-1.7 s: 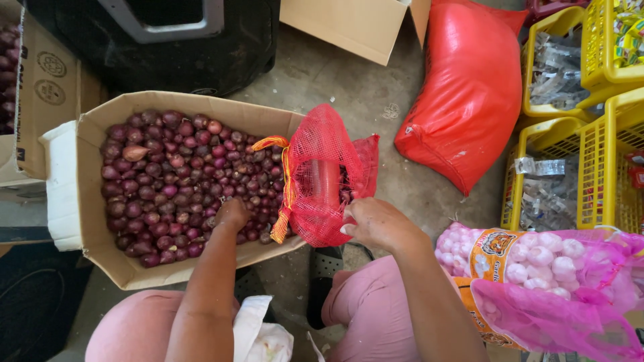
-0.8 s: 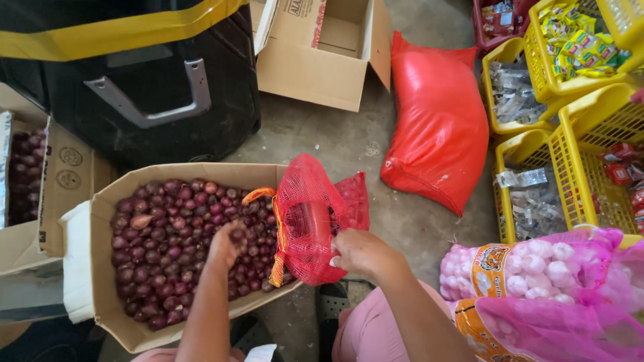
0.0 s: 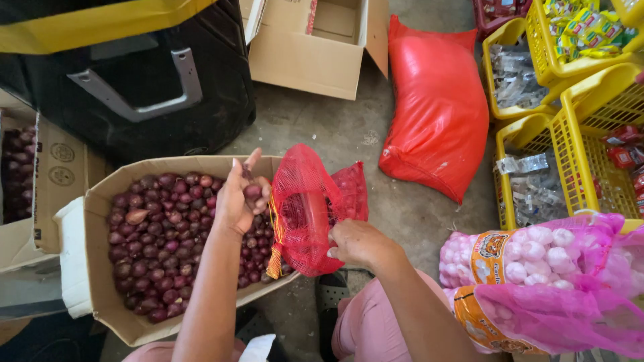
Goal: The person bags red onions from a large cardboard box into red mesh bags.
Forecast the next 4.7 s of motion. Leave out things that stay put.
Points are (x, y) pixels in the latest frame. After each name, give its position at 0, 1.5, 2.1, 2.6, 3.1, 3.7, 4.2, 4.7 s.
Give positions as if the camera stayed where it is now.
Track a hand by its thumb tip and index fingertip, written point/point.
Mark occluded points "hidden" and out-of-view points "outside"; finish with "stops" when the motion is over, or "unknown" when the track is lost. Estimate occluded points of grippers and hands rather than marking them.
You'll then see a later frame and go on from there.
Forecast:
handful of small red onions: (253, 191) outside (147, 248) (328, 209) hidden hidden hidden hidden
left hand: (237, 160)/(263, 154) outside (132, 238)/(152, 223) (317, 190)/(327, 198) (2, 242)/(24, 240) outside (235, 225)/(234, 220) (224, 258)/(221, 253)

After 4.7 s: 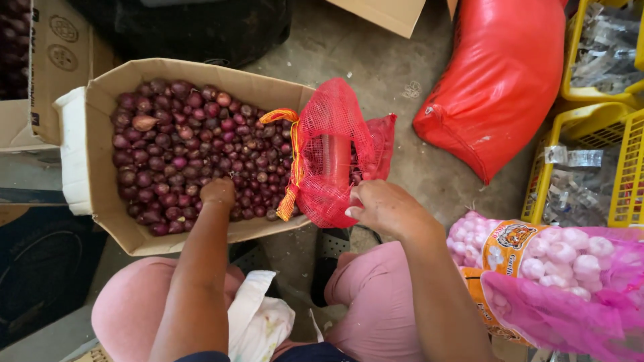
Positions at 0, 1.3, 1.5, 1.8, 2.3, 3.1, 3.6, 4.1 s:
small red onion: hidden hidden hidden hidden hidden hidden (247, 187) (317, 164)
left hand: (227, 192)/(225, 185) (239, 151)/(239, 150) (197, 179)/(199, 174) (190, 189)/(184, 184) (194, 198)/(183, 189) (236, 224)/(223, 217) (261, 194)/(253, 189) (320, 154)/(322, 162)

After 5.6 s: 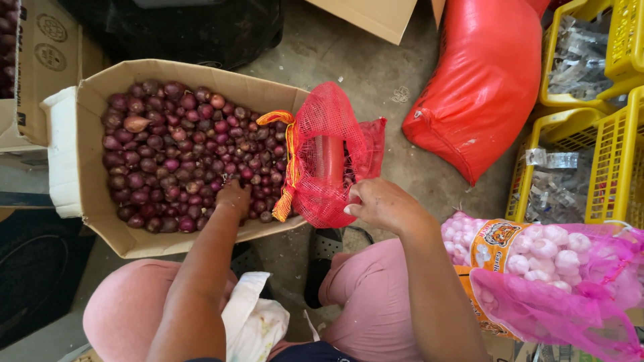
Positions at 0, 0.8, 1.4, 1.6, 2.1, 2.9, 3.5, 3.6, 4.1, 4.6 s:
left hand: (243, 202)/(247, 187) (339, 175)/(340, 176) (249, 151)/(249, 155) (253, 189)/(253, 182) (257, 188)/(253, 190) (340, 183)/(346, 169) (257, 149)/(258, 150) (261, 172)/(259, 174) (265, 212)/(263, 199) (269, 175)/(270, 176)

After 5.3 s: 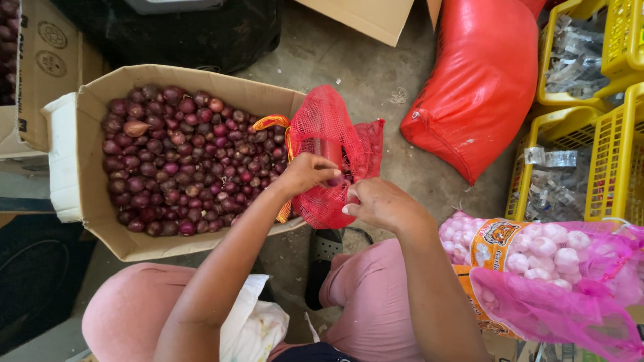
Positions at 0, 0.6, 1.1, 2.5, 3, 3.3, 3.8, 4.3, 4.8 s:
red mesh bag with orange drawstring: (328, 157) (327, 158) (326, 157) (331, 176) stops
left hand: (337, 173)/(338, 171) (244, 146)/(240, 148) (237, 203)/(231, 196) (336, 167)/(330, 172) (254, 213)/(247, 203) (253, 223)/(247, 213) (253, 222)/(249, 214) (267, 177)/(261, 175) (265, 215)/(265, 200)
right hand: (348, 212)/(356, 208) (349, 213)/(353, 206) (348, 211)/(354, 206) (350, 220)/(354, 212) (350, 225)/(354, 218) (352, 226)/(358, 219) stops

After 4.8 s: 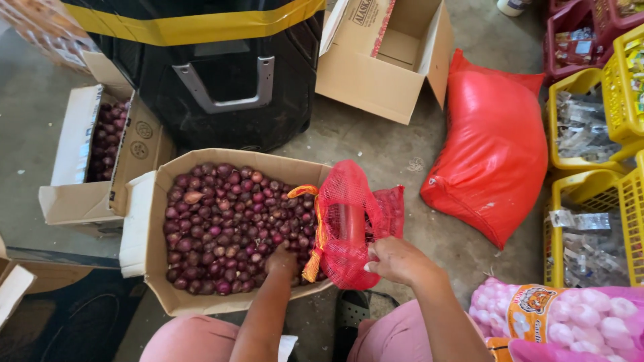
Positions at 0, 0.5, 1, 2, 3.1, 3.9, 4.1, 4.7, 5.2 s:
red mesh bag with orange drawstring: (351, 224) (351, 227) (352, 225) (352, 226) (368, 224) (355, 221) stops
small red onion: hidden (306, 208) (363, 251) hidden hidden hidden hidden hidden hidden
left hand: (294, 263)/(294, 248) (312, 205)/(314, 209) (367, 257)/(372, 251) (286, 278)/(289, 256) (352, 213)/(351, 206) (367, 254)/(369, 248) (339, 213)/(343, 212) (285, 283)/(288, 255) (292, 286)/(284, 269)

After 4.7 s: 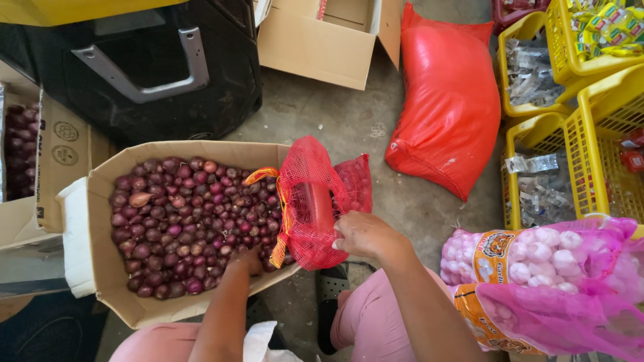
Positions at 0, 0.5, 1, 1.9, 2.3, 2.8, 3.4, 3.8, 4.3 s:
handful of small red onions: hidden hidden hidden hidden hidden hidden (259, 199) (315, 212) (305, 197)
left hand: (260, 272)/(259, 243) (267, 274)/(257, 258) (264, 197)/(268, 187) (297, 189)/(301, 187) (255, 232)/(245, 222) (258, 244)/(258, 226) (263, 189)/(256, 192) (320, 214)/(313, 208) (303, 199)/(306, 189)

